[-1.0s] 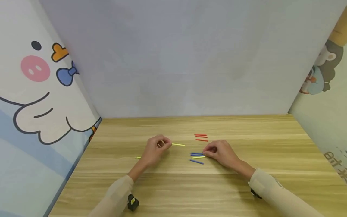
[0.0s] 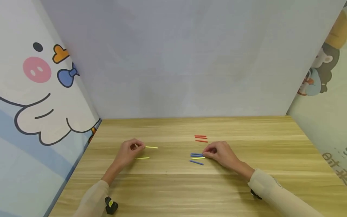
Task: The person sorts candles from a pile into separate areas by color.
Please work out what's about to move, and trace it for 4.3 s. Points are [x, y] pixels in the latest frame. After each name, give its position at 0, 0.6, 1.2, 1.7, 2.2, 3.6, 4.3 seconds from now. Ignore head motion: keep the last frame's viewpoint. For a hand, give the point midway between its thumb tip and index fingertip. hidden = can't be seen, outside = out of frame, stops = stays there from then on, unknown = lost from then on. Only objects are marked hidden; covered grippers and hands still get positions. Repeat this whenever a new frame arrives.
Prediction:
yellow candle: [151, 147] [145, 151] stops
left hand: [145, 144] [138, 148] [138, 150] [145, 147] [168, 147] [189, 154] [189, 156]

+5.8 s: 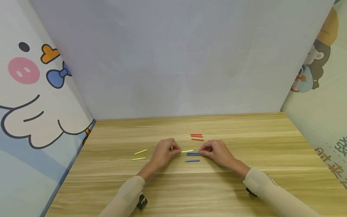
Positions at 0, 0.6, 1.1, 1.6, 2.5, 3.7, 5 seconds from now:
yellow candle: [187, 151] [170, 150] [156, 149] [147, 151] [142, 153] stops
left hand: [179, 149] [163, 149] [150, 148] [142, 151] [137, 152] [141, 152] [161, 153]

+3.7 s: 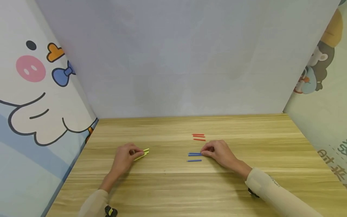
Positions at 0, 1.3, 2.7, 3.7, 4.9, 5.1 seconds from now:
blue candle: [195, 153] [197, 148] [211, 145] [227, 145] [238, 150] [238, 151]
left hand: [143, 151] [163, 152] [178, 156] [185, 157] stops
right hand: [197, 150] [201, 145] [214, 142] [228, 142] [239, 147] [238, 147]

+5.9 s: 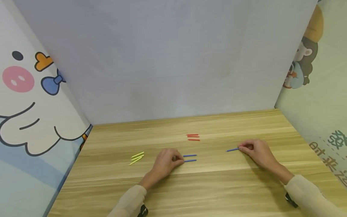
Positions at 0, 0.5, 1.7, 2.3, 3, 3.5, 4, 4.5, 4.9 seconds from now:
blue candle: [233, 149] [232, 150] [236, 151] [243, 150] stops
blue candle: [190, 161] [190, 160] [193, 150] [198, 140] [206, 138] [215, 140] [222, 142] [226, 143] [229, 146]
left hand: [182, 158] [181, 158] [183, 148] [189, 139] [197, 137] [205, 138] [213, 138] [217, 139] [220, 141]
right hand: [233, 145] [232, 145] [235, 144] [236, 149] [225, 153] [220, 154] [213, 156] [206, 157] [210, 158]

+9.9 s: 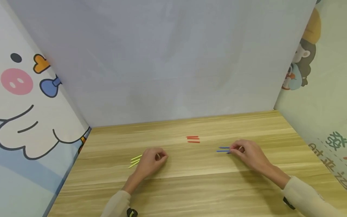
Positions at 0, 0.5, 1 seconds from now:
blue candle: [223, 151] [231, 155] [232, 156]
right hand: [225, 149] [232, 152] [234, 153]

